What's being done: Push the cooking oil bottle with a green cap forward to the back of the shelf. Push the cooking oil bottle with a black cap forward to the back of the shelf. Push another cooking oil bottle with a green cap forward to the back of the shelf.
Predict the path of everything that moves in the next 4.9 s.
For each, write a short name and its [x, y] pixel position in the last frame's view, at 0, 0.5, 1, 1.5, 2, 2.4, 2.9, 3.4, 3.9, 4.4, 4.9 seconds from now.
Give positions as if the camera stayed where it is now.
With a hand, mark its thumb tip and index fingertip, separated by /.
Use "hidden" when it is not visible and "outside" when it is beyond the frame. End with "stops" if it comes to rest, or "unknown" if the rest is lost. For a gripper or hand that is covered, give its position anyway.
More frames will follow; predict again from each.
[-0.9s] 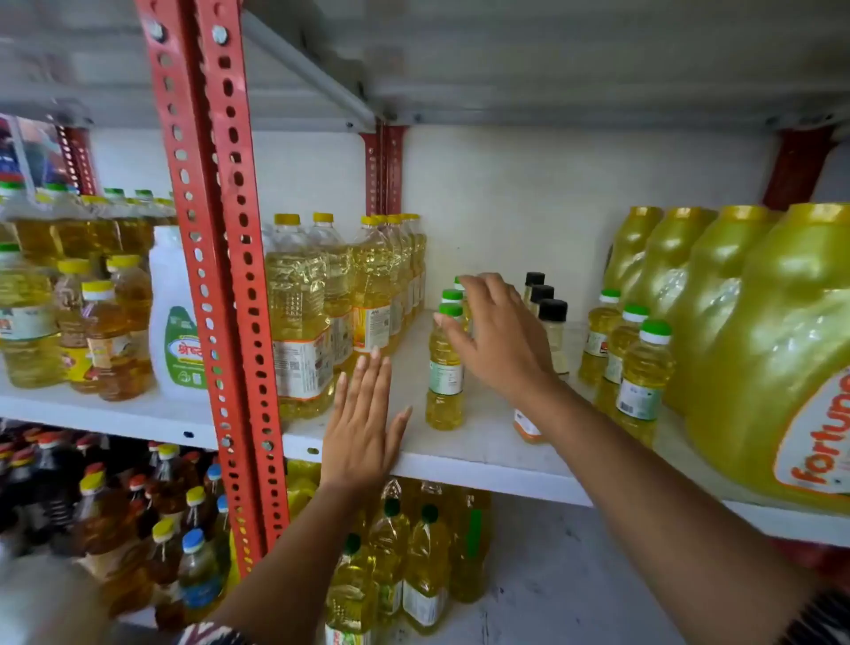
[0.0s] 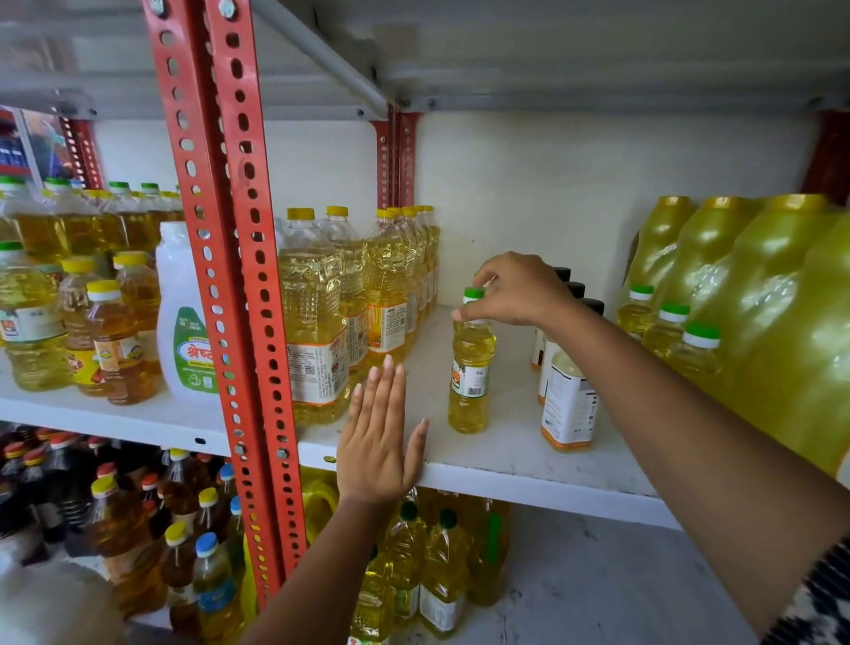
small green-capped oil bottle: [470, 364] [470, 369] [469, 384] [465, 390] stops
small black-capped oil bottle: [572, 386] [572, 386] [572, 386] [572, 386] [578, 383] [578, 382] [575, 379] [580, 385] [583, 402] stops
small green-capped oil bottle: [689, 374] [689, 374] [689, 374] [689, 374] [689, 374] [689, 374] [689, 374] [689, 374] [689, 374] [689, 374] [693, 399]
right hand: [455, 314]/[471, 296] [455, 321]/[469, 301] [446, 334]/[465, 312] [446, 333]/[471, 296] [558, 319]/[597, 306] [568, 318]/[585, 297] [561, 316]/[584, 287] [571, 315]/[585, 307] [579, 328]/[589, 318] [620, 287]/[637, 280] [682, 336]/[700, 311]

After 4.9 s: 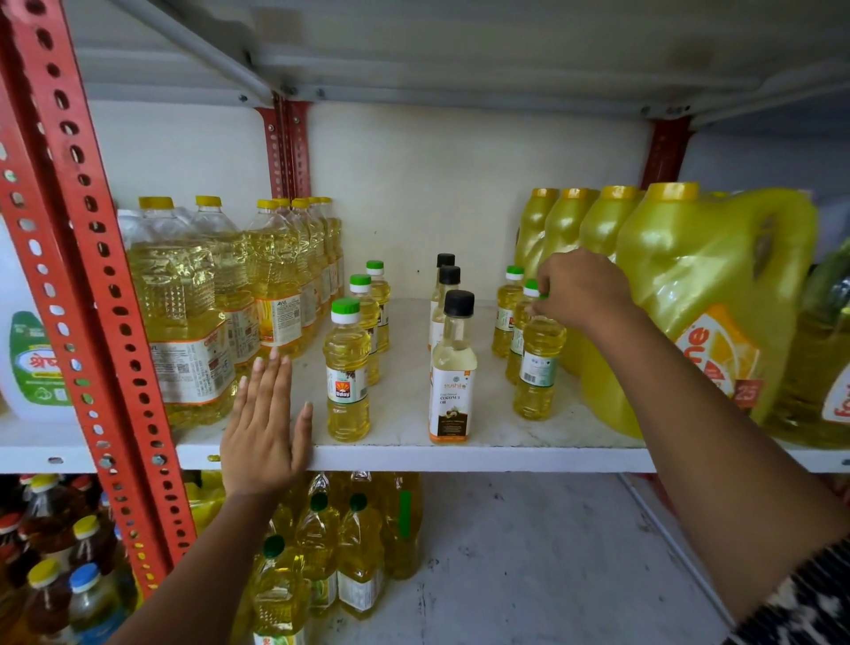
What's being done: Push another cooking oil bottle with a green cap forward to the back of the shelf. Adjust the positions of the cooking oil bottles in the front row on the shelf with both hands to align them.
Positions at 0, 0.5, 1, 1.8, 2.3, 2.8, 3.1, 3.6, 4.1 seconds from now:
small green-capped oil bottle: [539, 359] [537, 355] [542, 357] [556, 377] stops
left hand: [304, 403]/[282, 359] [306, 402]/[283, 359] [305, 403]/[283, 360] [311, 404]/[292, 360] [361, 424]/[317, 389] [363, 415]/[328, 389] [363, 413]/[327, 387] [389, 444]/[330, 415] [481, 411]/[440, 395]
right hand: [531, 307]/[545, 284] [532, 305]/[536, 281] [534, 306]/[543, 287] [556, 332]/[551, 301] [485, 421]/[503, 388] [427, 424]/[471, 389] [427, 422]/[470, 388] [484, 427]/[524, 397] [533, 412]/[575, 386]

